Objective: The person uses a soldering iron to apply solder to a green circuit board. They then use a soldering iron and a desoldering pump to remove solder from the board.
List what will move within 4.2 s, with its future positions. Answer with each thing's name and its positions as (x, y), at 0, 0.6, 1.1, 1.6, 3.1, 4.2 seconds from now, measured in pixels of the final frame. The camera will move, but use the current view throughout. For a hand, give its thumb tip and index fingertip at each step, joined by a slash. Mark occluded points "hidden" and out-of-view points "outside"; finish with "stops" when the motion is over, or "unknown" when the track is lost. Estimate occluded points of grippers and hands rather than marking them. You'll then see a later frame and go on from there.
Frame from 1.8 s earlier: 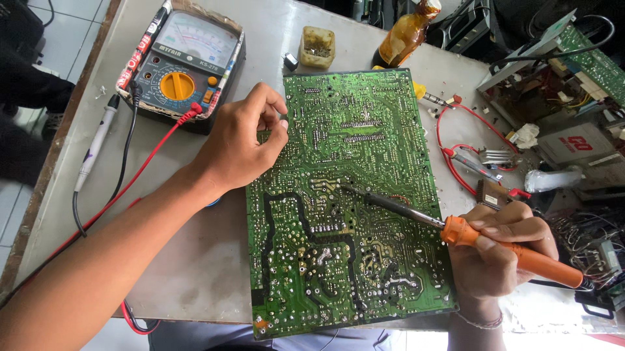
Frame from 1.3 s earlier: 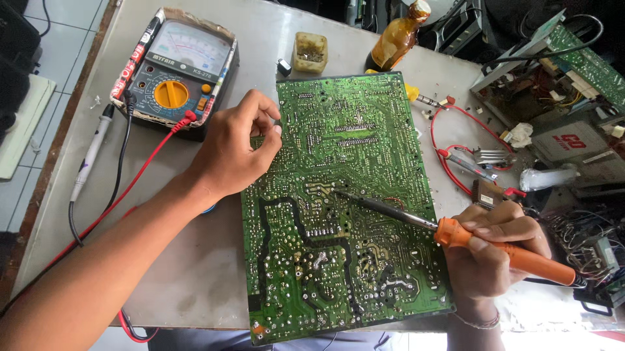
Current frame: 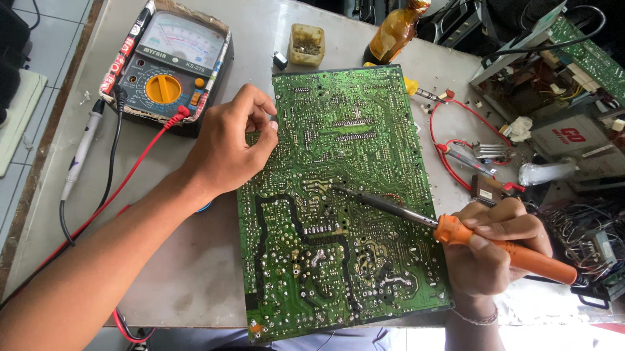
orange-handled soldering iron: (454, 232) (455, 231) (455, 231) (442, 172) (380, 206) (349, 239)
piece of solder wire: (273, 118) (273, 117) (272, 116) (272, 116) (261, 112) (268, 117)
right hand: (481, 234)/(494, 238) (480, 234)/(494, 239) (478, 236)/(490, 239) (459, 177)/(472, 177) (385, 223)/(393, 223) (344, 267)/(352, 264)

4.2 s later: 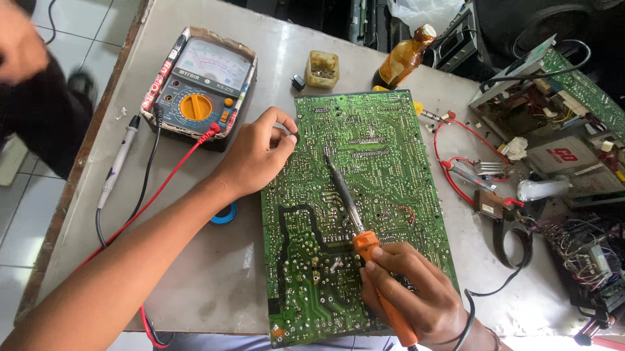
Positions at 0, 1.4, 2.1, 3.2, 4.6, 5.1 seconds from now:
orange-handled soldering iron: (368, 248) (509, 164) (548, 171) (534, 190) (431, 251) (430, 248)
green circuit board: (358, 213) (376, 209) (409, 208) (417, 210) (387, 227) (397, 229)
left hand: (292, 140)/(292, 136) (275, 236)/(266, 156) (333, 223)/(304, 167) (332, 216)/(302, 163) (278, 254)/(263, 192) (206, 252)/(218, 196)
right hand: (364, 274)/(373, 270) (525, 170)/(529, 182) (574, 178)/(584, 190) (563, 193)/(562, 201) (449, 259)/(454, 253) (446, 256)/(450, 250)

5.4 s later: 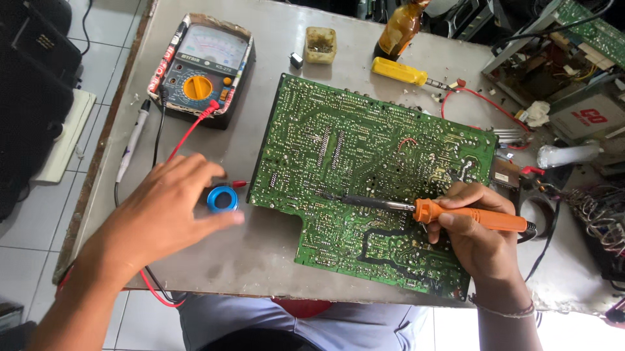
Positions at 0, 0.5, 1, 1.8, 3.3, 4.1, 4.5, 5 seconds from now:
orange-handled soldering iron: (427, 212) (425, 213) (426, 213) (422, 192) (424, 185) stops
piece of solder wire: hidden (226, 153) (298, 201) (312, 168) (306, 183) stops
left hand: (240, 220)/(220, 182) (219, 155)/(216, 161) (285, 202)/(288, 203) (301, 166)/(302, 168) (289, 186)/(283, 200) (284, 182)/(286, 199) (288, 182)/(289, 195) (293, 185)/(296, 189)
right hand: (444, 219)/(448, 213) (441, 221)/(446, 215) (443, 221)/(445, 215) (438, 199)/(444, 194) (440, 190)/(446, 183) stops

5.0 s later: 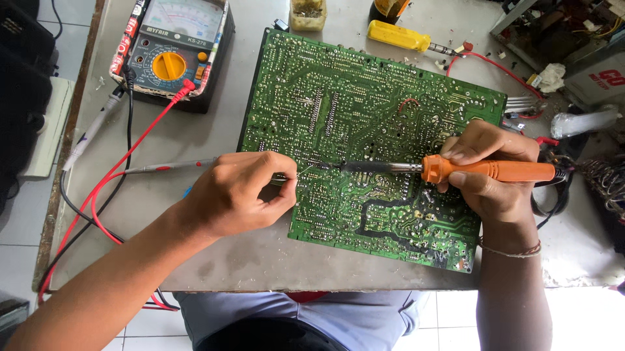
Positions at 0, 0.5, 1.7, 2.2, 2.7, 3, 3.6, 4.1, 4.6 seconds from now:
left hand: (284, 172)/(287, 178) (290, 173)/(291, 175) (296, 184)/(289, 173) (281, 175)/(283, 180) (294, 173)/(294, 180) (299, 172)/(297, 181) (295, 171)/(295, 179) (291, 168)/(292, 176) (287, 167)/(290, 177)
right hand: (452, 175)/(458, 165) (453, 177)/(462, 167) (458, 179)/(469, 169) (459, 177)/(468, 169) (462, 181)/(471, 171) (463, 182)/(473, 172) (459, 182)/(466, 172) (452, 182)/(462, 174) (447, 181)/(459, 173)

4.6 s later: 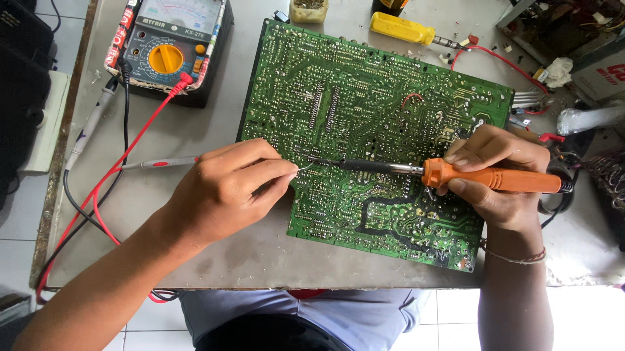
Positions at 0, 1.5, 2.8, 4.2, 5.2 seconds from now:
orange-handled soldering iron: (437, 173) (441, 175) (451, 176) (445, 174) (435, 175)
piece of solder wire: (305, 167) (309, 167) (301, 156) (282, 139) (281, 139)
left hand: (286, 164)/(289, 174) (296, 162)/(293, 174) (290, 155)/(288, 162) (267, 132)/(266, 142) (268, 133)/(266, 145)
right hand: (450, 179)/(463, 171) (456, 184)/(466, 174) (464, 185)/(476, 175) (462, 184)/(472, 174) (449, 183)/(459, 172)

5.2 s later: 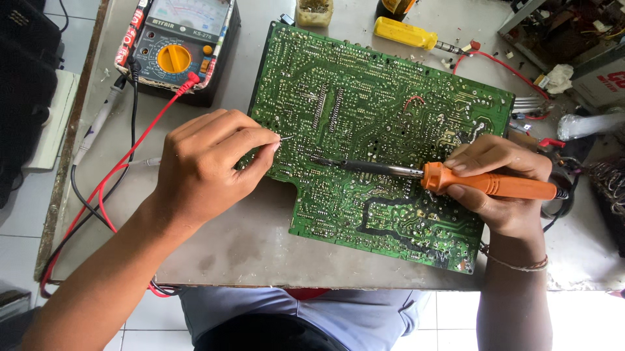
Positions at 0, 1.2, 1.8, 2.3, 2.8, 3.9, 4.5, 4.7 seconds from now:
orange-handled soldering iron: (436, 176) (453, 179) (454, 179) (456, 180) (461, 179) outside outside outside
piece of solder wire: (286, 138) (280, 134) (282, 135) (282, 135) (281, 134) (260, 108) stops
left hand: (273, 132)/(271, 144) (265, 129)/(266, 140) (266, 129)/(265, 142) (267, 130)/(266, 143) (266, 130)/(265, 141) (237, 116)/(252, 116) (236, 114)/(245, 111) (237, 112)/(244, 111)
right hand: (449, 185)/(460, 174) (468, 188)/(481, 178) (469, 189)/(479, 178) (470, 189)/(482, 178) (476, 191)/(488, 178) outside outside outside

